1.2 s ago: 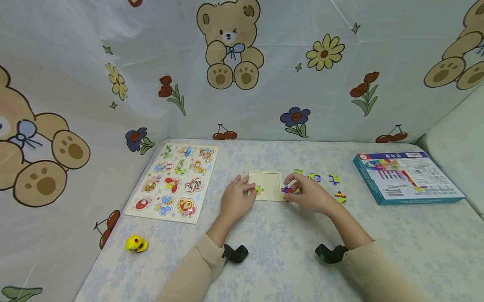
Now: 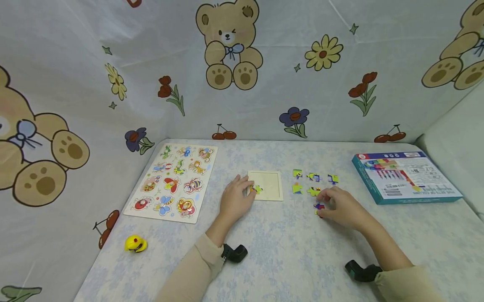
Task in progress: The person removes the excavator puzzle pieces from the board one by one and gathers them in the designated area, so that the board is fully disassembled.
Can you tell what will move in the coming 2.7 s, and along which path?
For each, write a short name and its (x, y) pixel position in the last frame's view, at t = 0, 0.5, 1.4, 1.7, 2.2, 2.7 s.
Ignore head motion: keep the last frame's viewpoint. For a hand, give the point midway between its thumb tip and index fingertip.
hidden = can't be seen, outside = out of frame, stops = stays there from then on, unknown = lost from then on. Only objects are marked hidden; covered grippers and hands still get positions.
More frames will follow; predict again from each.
green and orange puzzle piece: (256, 190) (256, 190) (255, 189) (254, 189) (262, 183) hidden
right hand: (320, 208) (306, 194) (260, 189) (258, 190) (268, 183) unknown

